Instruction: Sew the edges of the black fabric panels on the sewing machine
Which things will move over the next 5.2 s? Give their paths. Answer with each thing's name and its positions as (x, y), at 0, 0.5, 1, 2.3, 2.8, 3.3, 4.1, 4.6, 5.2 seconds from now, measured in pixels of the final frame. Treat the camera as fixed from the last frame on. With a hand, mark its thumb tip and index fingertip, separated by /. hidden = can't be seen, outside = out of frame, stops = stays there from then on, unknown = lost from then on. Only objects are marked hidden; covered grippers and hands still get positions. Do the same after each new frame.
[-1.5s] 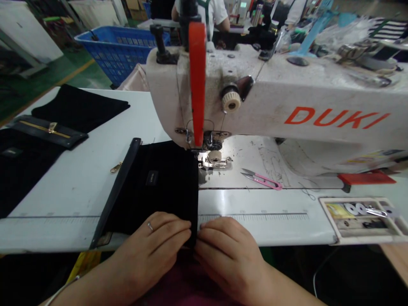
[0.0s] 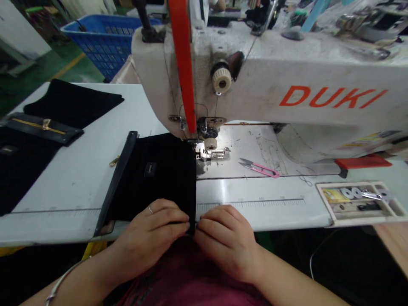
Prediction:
black fabric panel with zipper: (152, 181) (150, 178) (153, 160) (143, 119) (141, 122) (145, 202) (148, 203) (148, 193) (146, 194)
left hand: (180, 229)/(191, 229) (178, 230)/(193, 230) (182, 200)/(194, 201) unknown
right hand: (200, 235)/(194, 235) (198, 230)/(192, 229) (200, 211)/(190, 205) (199, 169)/(193, 164) (199, 168)/(192, 165) (198, 172)/(190, 166) (199, 187)/(206, 189) (205, 210)/(212, 216) (202, 191)/(201, 191)

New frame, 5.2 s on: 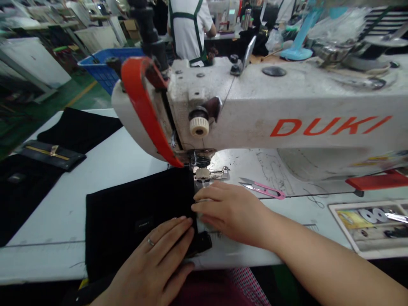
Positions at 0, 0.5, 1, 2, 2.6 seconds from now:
black fabric panel with zipper: (140, 226) (142, 200) (141, 173) (141, 163) (138, 157)
left hand: (187, 260)/(196, 233) (186, 225)/(195, 209) (187, 197)/(192, 184) (185, 185)/(190, 185) (185, 174)/(190, 177)
right hand: (200, 219)/(199, 219) (206, 212)/(191, 209) (206, 196)/(193, 185) (199, 192)/(195, 189) (202, 182)/(195, 181)

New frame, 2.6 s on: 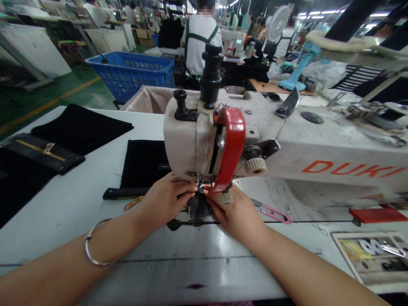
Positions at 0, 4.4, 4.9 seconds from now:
black fabric panel with zipper: (47, 153) (2, 160) outside
left hand: (194, 190)/(198, 193) (22, 191)/(17, 181) (9, 196)/(41, 186)

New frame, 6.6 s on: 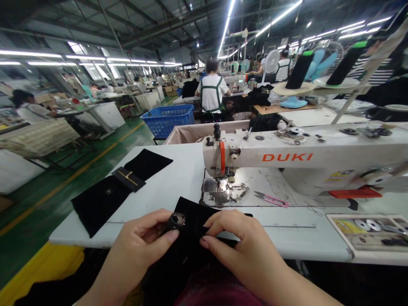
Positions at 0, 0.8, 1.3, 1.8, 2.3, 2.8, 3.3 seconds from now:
black fabric panel with zipper: (188, 240) (183, 246) (158, 261) (184, 197) stops
left hand: (178, 231)/(180, 222) (180, 223)/(171, 208) (182, 216)/(177, 203) unknown
right hand: (205, 240)/(210, 243) (208, 240)/(204, 241) (196, 253)/(180, 256) (215, 196)/(213, 198) (221, 205)/(219, 207) (222, 206)/(220, 209) (222, 207)/(220, 210)

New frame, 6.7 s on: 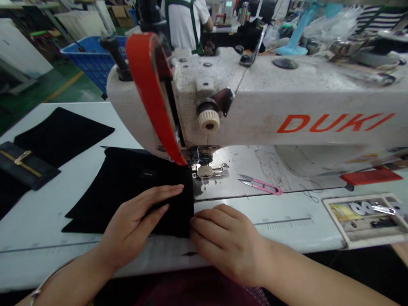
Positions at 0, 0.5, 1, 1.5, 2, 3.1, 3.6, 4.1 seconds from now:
black fabric panel with zipper: (134, 191) (134, 192) (134, 186) (136, 179) (137, 181) (136, 181) (133, 164) (133, 148)
left hand: (167, 205)/(181, 190) (175, 227)/(194, 211) (177, 219)/(194, 205) (178, 220)/(189, 215) (180, 217)/(190, 213) (183, 222)/(192, 219) (177, 196)/(190, 198) (177, 171)/(189, 174)
right hand: (199, 242)/(198, 247) (195, 248)/(201, 253) (195, 240)/(193, 240) (200, 231)/(191, 229) (200, 230)/(193, 231) (202, 228)/(189, 223) (199, 208)/(189, 204) (198, 191)/(192, 179)

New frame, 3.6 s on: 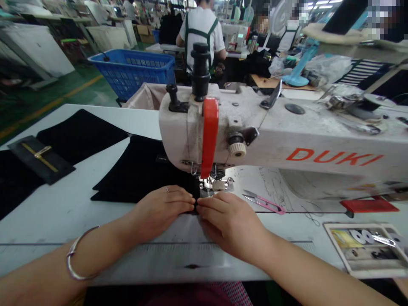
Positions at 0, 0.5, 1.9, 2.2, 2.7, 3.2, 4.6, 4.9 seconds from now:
black fabric panel with zipper: (148, 170) (148, 154) (138, 250) (161, 253) (149, 246) (145, 256) (148, 265) (149, 263)
left hand: (185, 205)/(196, 208) (186, 180)/(196, 184) (173, 185)/(173, 180) (185, 200)/(197, 188) outside/(202, 273) unknown
right hand: (204, 219)/(195, 214) (204, 201)/(199, 189) (202, 206)/(193, 192) (203, 214)/(191, 206) (210, 270)/(218, 287) outside outside outside

